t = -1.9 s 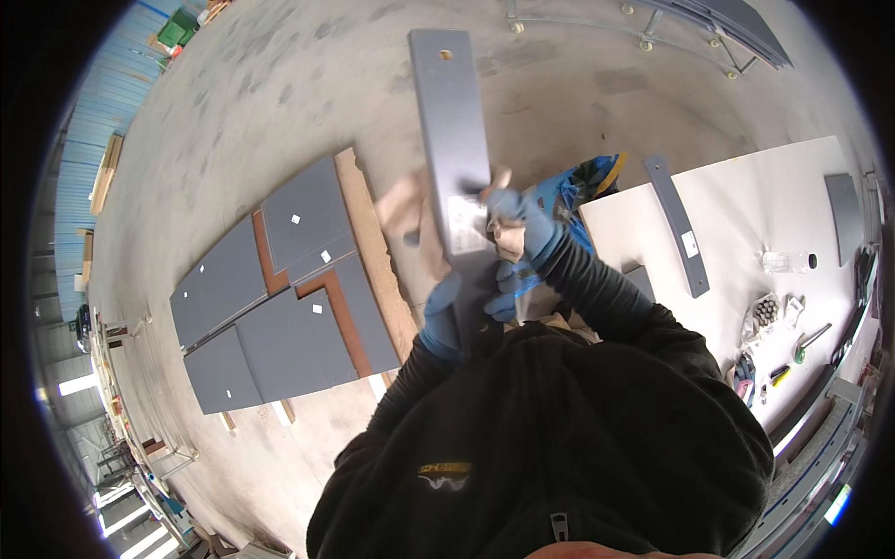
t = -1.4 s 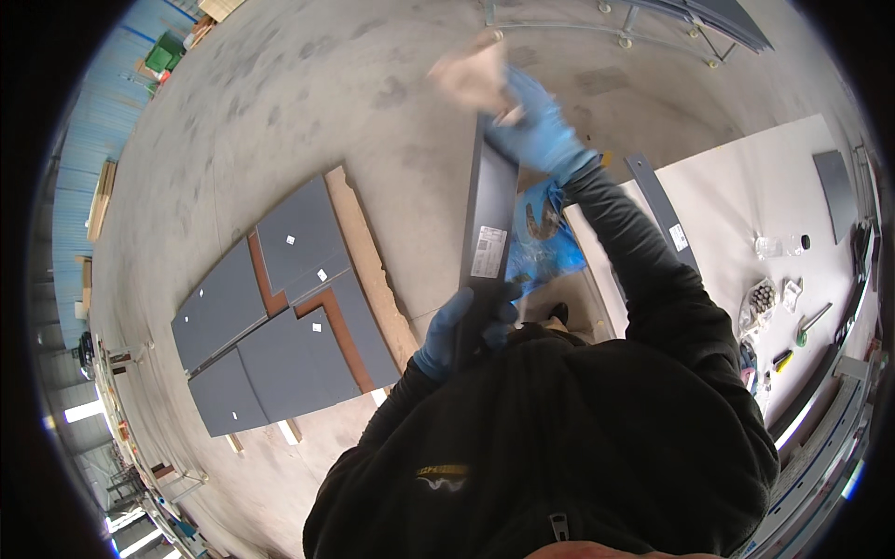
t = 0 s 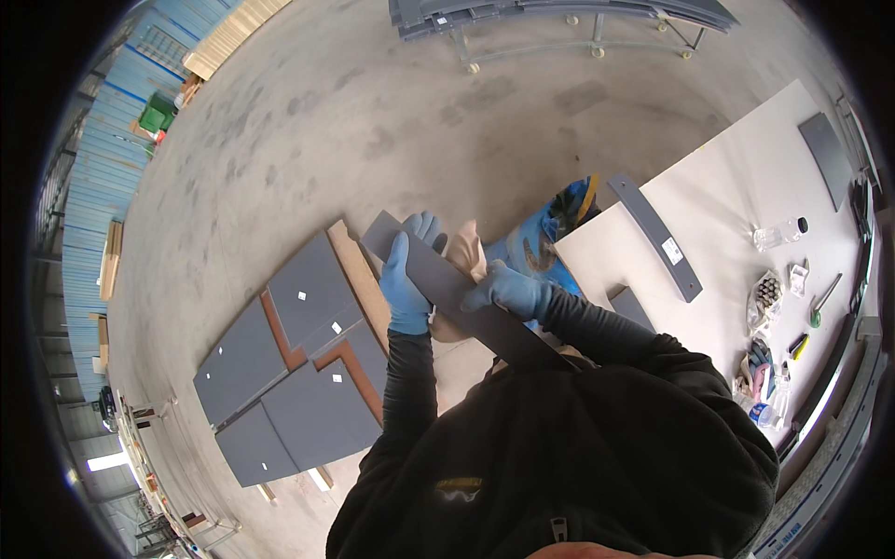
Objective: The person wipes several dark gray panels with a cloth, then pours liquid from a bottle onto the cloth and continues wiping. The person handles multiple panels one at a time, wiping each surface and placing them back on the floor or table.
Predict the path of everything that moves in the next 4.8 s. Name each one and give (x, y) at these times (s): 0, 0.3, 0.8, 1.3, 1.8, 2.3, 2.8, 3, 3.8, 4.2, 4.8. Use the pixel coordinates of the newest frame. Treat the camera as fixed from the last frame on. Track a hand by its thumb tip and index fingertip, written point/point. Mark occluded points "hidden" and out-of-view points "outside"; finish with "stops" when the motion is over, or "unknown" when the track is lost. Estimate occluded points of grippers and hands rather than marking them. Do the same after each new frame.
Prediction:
beige wiping cloth: (463, 266) (534, 302) (421, 276) (603, 313) (681, 351) (659, 357) (651, 359) (640, 355) (592, 292) (521, 277) (497, 254)
narrow dark gray panel with label: (461, 296) (436, 290) (456, 308) (516, 235) (611, 245) (633, 253) stops
narrow dark gray panel with label: (632, 310) (632, 310) (632, 310) (632, 310) (632, 310) (632, 310) (645, 341) (636, 341) (446, 260) (493, 242) (543, 240)
left hand: (395, 238)/(412, 216) (348, 234)/(364, 215) (355, 205)/(392, 201) (438, 156)/(463, 168) (581, 181)/(578, 193) (620, 229)/(595, 207) (601, 332)/(630, 299) (585, 340)/(613, 302) (391, 318)/(378, 273) (438, 304)/(415, 260) (505, 340)/(530, 325)
right hand: (467, 306)/(472, 309) (538, 328)/(523, 315) (448, 317)/(428, 256) (603, 337)/(610, 308) (675, 356)/(677, 356) (650, 369)/(668, 343) (639, 371)/(650, 350) (628, 365)/(640, 340) (596, 301)/(598, 278) (509, 261)/(505, 260) (535, 238)/(517, 223)

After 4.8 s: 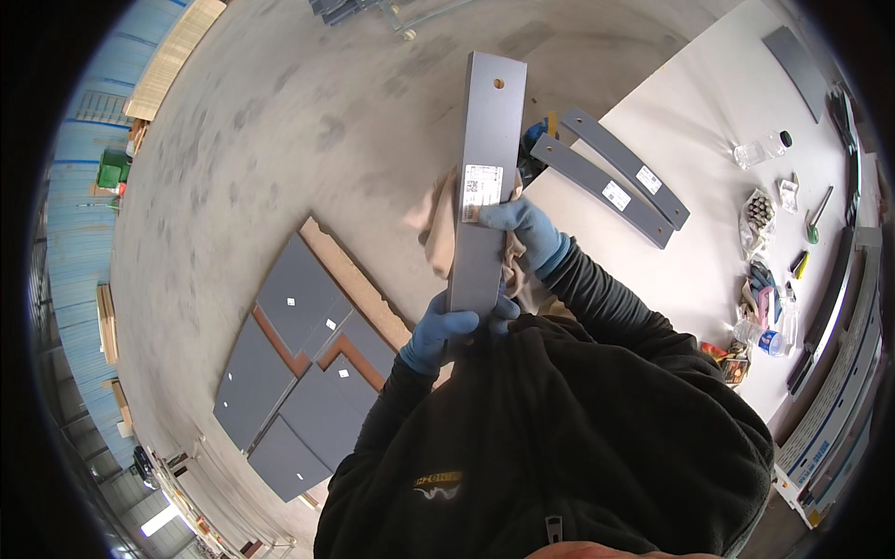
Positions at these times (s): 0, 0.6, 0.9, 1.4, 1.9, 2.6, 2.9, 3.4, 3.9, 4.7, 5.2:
beige wiping cloth: (445, 226) (458, 77) (417, 233) (414, 207) (500, 88) (453, 220) (525, 291) (610, 188) (558, 296) (684, 290) (684, 290)
narrow dark gray panel with label: (606, 189) (606, 189) (606, 189) (606, 189) (606, 189) (606, 189) (606, 189) (606, 189) (606, 189) (606, 189) (611, 153)
narrow dark gray panel with label: (631, 165) (631, 165) (631, 165) (631, 165) (631, 165) (631, 165) (631, 165) (631, 165) (631, 165) (628, 165) (618, 143)
narrow dark gray panel with label: (484, 203) (455, 232) (422, 219) (427, 233) (442, 215) (488, 271) (527, 266) (526, 212) (468, 203) (489, 278) (492, 327)
left hand: (470, 318)/(498, 294) (434, 296)/(485, 305) (399, 275)/(451, 265) (438, 282)/(463, 267) (442, 296)/(484, 288) (381, 213)/(407, 165) (443, 170)/(457, 128) (447, 112)/(466, 96) (382, 141)/(390, 121) (422, 228)/(433, 209) (431, 298)/(434, 283)
right hand: (481, 199)/(461, 188) (439, 112)/(442, 83) (413, 271)/(402, 203) (416, 240)/(398, 193) (494, 54)/(467, 74) (446, 269)/(458, 260) (513, 334)/(513, 319) (586, 246)/(588, 235) (574, 334)/(579, 279) (606, 221)/(614, 186) (641, 186)/(642, 167)

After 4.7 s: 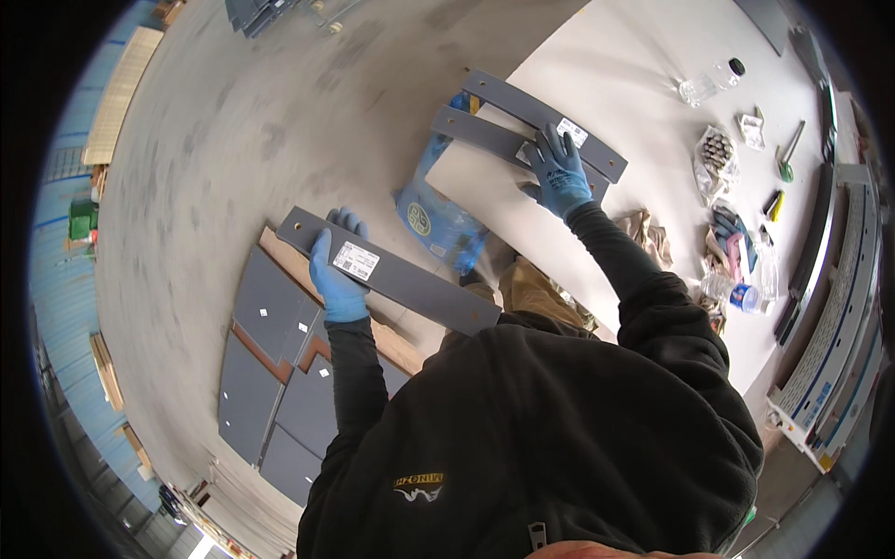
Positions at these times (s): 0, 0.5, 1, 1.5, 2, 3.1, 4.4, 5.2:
narrow dark gray panel with label: (512, 147) (524, 111) (543, 112) (422, 273) (395, 449) (348, 375) (350, 337) (348, 352)
narrow dark gray panel with label: (548, 120) (536, 98) (552, 88) (438, 240) (399, 424) (349, 357) (346, 323) (344, 338)
narrow dark gray panel with label: (387, 274) (415, 318) (407, 366) (451, 413) (409, 446) (353, 377) (357, 341) (354, 357)
wide dark gray panel with label: (316, 416) (316, 416) (316, 416) (316, 416) (316, 416) (316, 416) (349, 426) (349, 412)
left hand: (323, 234)/(334, 212) (354, 297)/(357, 281) (354, 365)/(360, 350) (418, 433)/(419, 420) (388, 452)/(390, 436) (364, 410)/(372, 410) (384, 413)/(385, 409) (387, 414)/(389, 410)
right hand: (529, 186)/(532, 146) (566, 141)/(563, 119) (558, 131)/(572, 95) (432, 285)/(422, 253) (411, 443)/(396, 416) (363, 374)/(344, 362) (364, 343)/(348, 330) (361, 360)/(348, 343)

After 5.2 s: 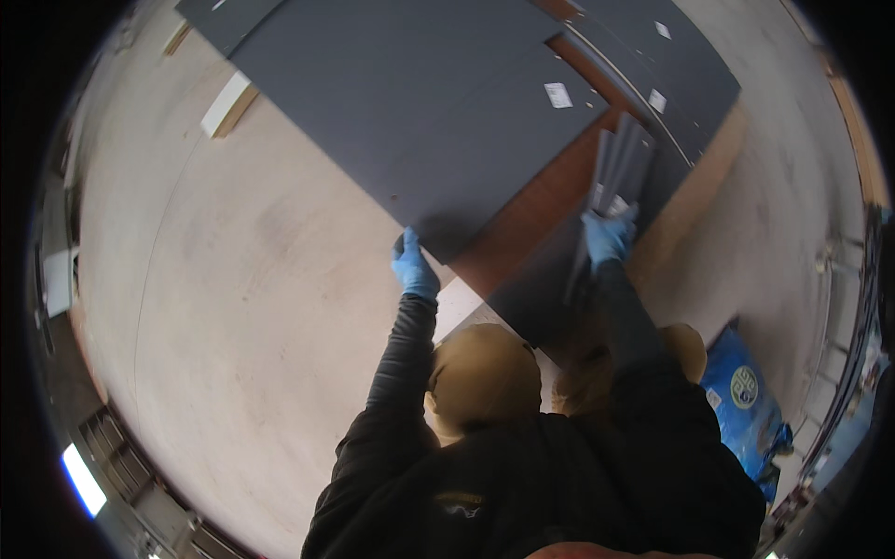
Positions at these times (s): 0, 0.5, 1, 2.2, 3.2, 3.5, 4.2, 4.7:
narrow dark gray panel with label: (610, 189) (578, 182) (604, 214) (595, 226) stops
narrow dark gray panel with label: (628, 184) (594, 184) (624, 211) (615, 224) stops
narrow dark gray panel with label: (594, 196) (546, 195) (540, 196) (532, 198) (527, 201) stops
left hand: (408, 230)/(412, 230) (442, 234)/(410, 226) (507, 261)/(513, 229) (493, 255)/(486, 232) (471, 255)/(456, 256) (466, 256)/(456, 256) (463, 259)/(455, 263) (463, 259)/(455, 266)
right hand: (589, 214)/(637, 205) (551, 196)/(592, 201) (586, 227)/(618, 220) (578, 241)/(620, 240) stops

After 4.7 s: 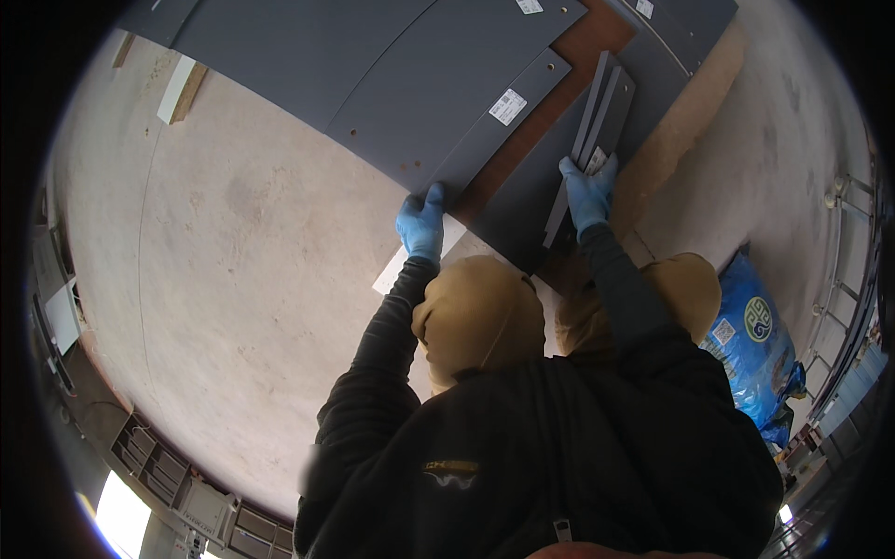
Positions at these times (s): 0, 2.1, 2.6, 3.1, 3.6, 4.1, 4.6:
narrow dark gray panel with label: (580, 144) (516, 180) (748, 453) hidden hidden hidden hidden
narrow dark gray panel with label: (604, 140) (544, 172) (767, 381) hidden hidden hidden hidden
left hand: (437, 188)/(431, 197) (559, 201)/(559, 178) (776, 453)/(795, 414) unknown
right hand: (565, 160)/(612, 155) (555, 303)/(575, 218) (705, 539)/(761, 428) unknown

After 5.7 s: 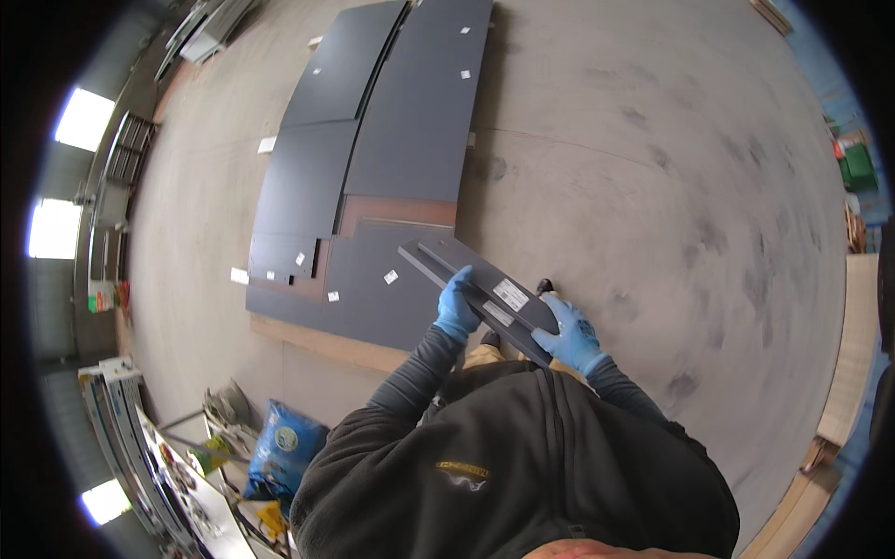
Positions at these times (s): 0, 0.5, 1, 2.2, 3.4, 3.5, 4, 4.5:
narrow dark gray panel with label: (475, 299) (465, 303) (477, 278) (476, 261) stops
narrow dark gray panel with label: (501, 286) (468, 217) (424, 209) (415, 222) (421, 224) (420, 225) (414, 220) (414, 220)
left hand: (466, 271)/(481, 268) (433, 290)/(444, 289) (460, 269)/(468, 270) (464, 257)/(476, 255) stops
right hand: (537, 330)/(547, 295) (510, 236)/(507, 213) (451, 218)/(448, 203) (450, 224)/(443, 217) (456, 234)/(458, 238) (456, 235)/(459, 238) (449, 222)/(443, 214) (447, 232)/(435, 225)

